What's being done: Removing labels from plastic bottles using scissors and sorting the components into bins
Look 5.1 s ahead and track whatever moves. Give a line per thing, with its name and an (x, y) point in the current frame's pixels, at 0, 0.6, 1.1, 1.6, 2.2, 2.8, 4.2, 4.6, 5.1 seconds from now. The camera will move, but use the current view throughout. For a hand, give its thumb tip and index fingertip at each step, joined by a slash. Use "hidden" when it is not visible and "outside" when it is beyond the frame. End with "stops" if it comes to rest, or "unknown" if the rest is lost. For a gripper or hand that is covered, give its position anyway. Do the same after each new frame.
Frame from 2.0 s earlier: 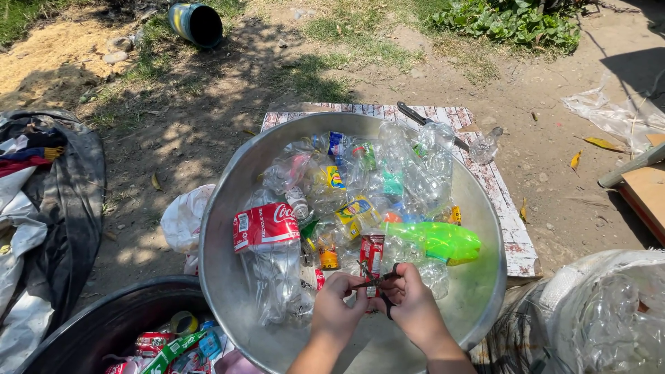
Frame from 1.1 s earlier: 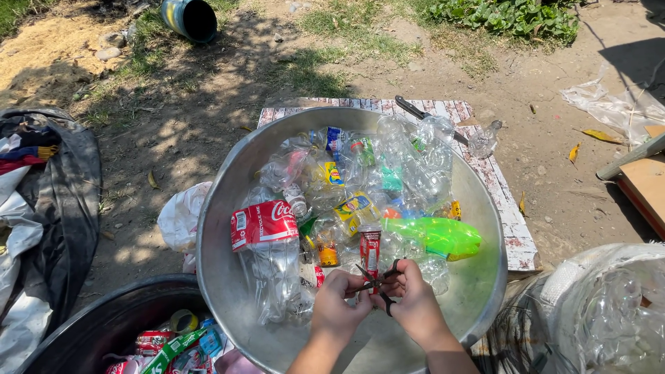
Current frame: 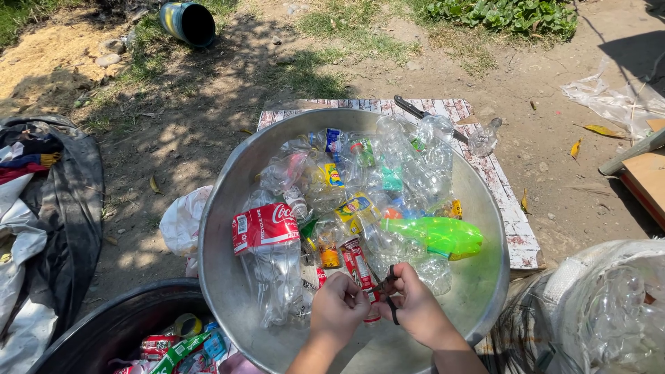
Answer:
black-handled scissors: (382, 288) (390, 286) (392, 289) (394, 280) (386, 284) (389, 284) (390, 282) (385, 285) (380, 286)
small clear plastic bottle: (359, 278) (362, 284) (362, 285) (365, 284) (360, 285) (362, 286) (364, 290) (363, 290) (367, 294)
red and pink apple drink label: (356, 267) (358, 271) (358, 273) (361, 272) (350, 272) (352, 273) (354, 273) (354, 275) (361, 280)

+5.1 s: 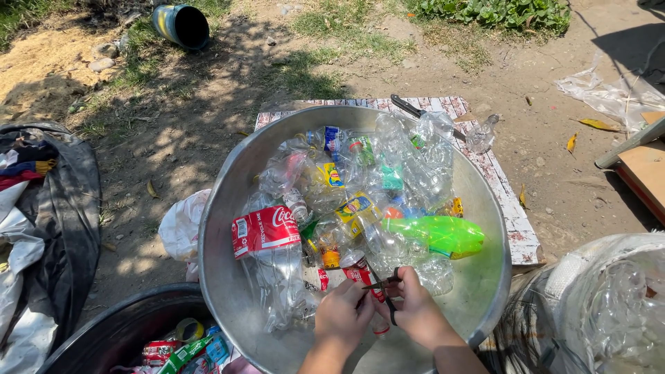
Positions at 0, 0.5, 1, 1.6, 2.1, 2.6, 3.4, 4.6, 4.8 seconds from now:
black-handled scissors: (380, 285) (377, 288) (376, 287) (388, 274) (398, 268) (388, 282) (385, 286) (403, 274) (399, 273)
small clear plastic bottle: (368, 293) (376, 300) (377, 303) (376, 298) (363, 275) (366, 257) (368, 276) (376, 298) (386, 297)
red and pink apple drink label: (362, 279) (364, 284) (366, 283) (371, 284) (359, 260) (360, 241) (365, 257) (383, 282) (387, 273)
left hand: (367, 300)/(369, 293) (372, 299)/(369, 299) (368, 302)/(369, 306) (353, 285)/(350, 288) (351, 270)/(346, 270) (350, 249)/(345, 246) (351, 259)/(352, 251) (374, 290)/(384, 285) (386, 288)/(387, 274)
right hand: (376, 306)/(390, 280) (383, 313)/(390, 283) (382, 313)/(388, 285) (386, 303)/(394, 279) (379, 296)/(395, 271) (376, 314)/(381, 308) (375, 318)/(391, 311) (394, 288)/(392, 295) (387, 290)/(385, 290)

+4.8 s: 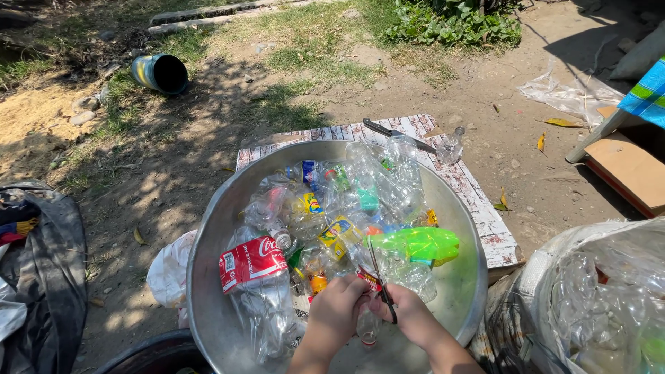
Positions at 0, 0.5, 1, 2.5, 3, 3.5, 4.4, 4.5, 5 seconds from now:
black-handled scissors: (380, 285) (391, 283) (382, 282) (417, 274) (425, 272) (419, 249) (150, 267) (132, 291) outside
small clear plastic bottle: (369, 310) (361, 304) (363, 307) (383, 328) stops
red and pink apple drink label: (368, 287) (361, 281) (361, 284) (367, 287) (359, 286) (326, 293) outside outside outside
left hand: (367, 301)/(366, 287) (343, 287)/(343, 282) (347, 290)/(346, 288) (339, 292)/(331, 280) (321, 290)/(310, 282) (295, 288)/(284, 280) outside outside outside
right hand: (370, 303)/(369, 304) (373, 300)/(388, 306) (369, 307)/(379, 280) (398, 286)/(408, 272) (404, 280)/(416, 268) (391, 266)/(406, 255) (137, 321)/(144, 287) (125, 343)/(129, 319) outside

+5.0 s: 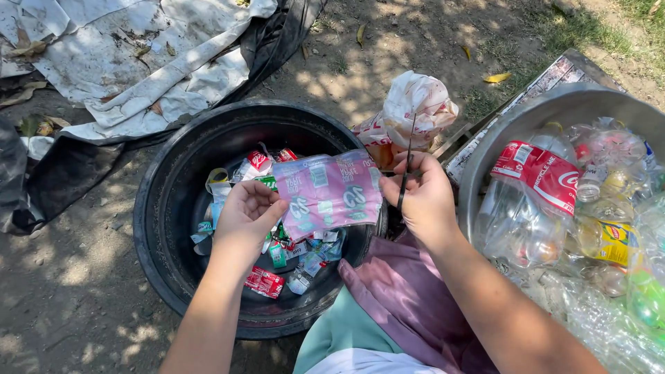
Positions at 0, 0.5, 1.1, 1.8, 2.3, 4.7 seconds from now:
black-handled scissors: (406, 171) (355, 202) (352, 215) (413, 209) (426, 325) (648, 360)
red and pink apple drink label: (327, 193) (292, 225) (285, 254) (285, 254) (285, 254) hidden
left hand: (283, 206)/(271, 191) (270, 242)/(260, 233) (271, 258)/(263, 250) (274, 232)/(274, 223) (287, 238)/(290, 232) (433, 220)/(439, 210)
right hand: (385, 184)/(400, 162) (346, 218)/(355, 198) (348, 237)/(353, 215) (389, 239)/(388, 240) (369, 336)/outside outside

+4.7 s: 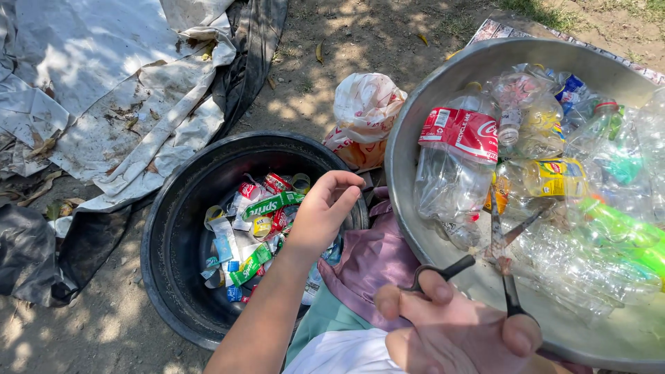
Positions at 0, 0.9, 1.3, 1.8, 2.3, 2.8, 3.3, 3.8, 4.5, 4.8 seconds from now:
black-handled scissors: (497, 252) (566, 192) (564, 220) (542, 232) (541, 239) (553, 226) (572, 232) (599, 241) (537, 240) (527, 240)
large clear Coca-Cola bottle with red label: (457, 153) (457, 153) (449, 144) (442, 151) (449, 154) (461, 188) (532, 185) (555, 172) (524, 152) (540, 163)
left hand: (354, 193)/(360, 182) (491, 174)/(488, 150) (461, 192)/(463, 154) (449, 211)/(463, 171) (456, 200)/(470, 173) (517, 218)/(503, 193) (538, 249)/(560, 240) (502, 224)/(502, 200) (484, 203)/(486, 181) (495, 213)/(497, 192)
right hand: (512, 344)/(441, 297) (536, 202)/(551, 195) (535, 227)/(545, 224) (515, 237)/(525, 239) (514, 242)/(522, 242) (538, 219)/(506, 222) (550, 243)/(553, 239) (555, 240)/(577, 242) (520, 270)/(500, 267) (517, 269)/(499, 273)

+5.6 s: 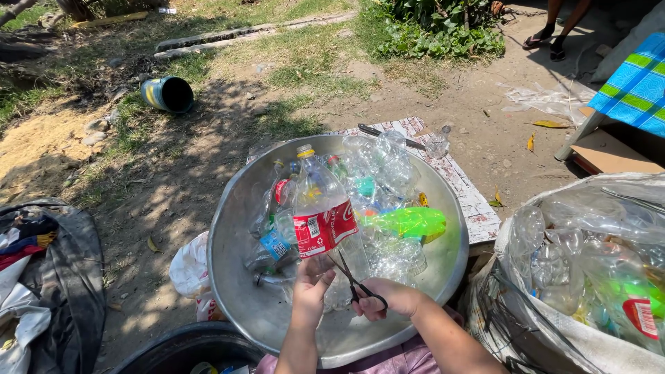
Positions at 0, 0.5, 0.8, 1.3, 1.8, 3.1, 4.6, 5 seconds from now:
black-handled scissors: (351, 279) (351, 280) (356, 275) stops
right hand: (361, 305)/(363, 313) (363, 301)/(366, 310) (365, 296)/(367, 309) (366, 292)/(368, 307) (369, 296)/(373, 312) (370, 297)/(371, 309) (368, 293)/(371, 301) (358, 295)/(366, 300)

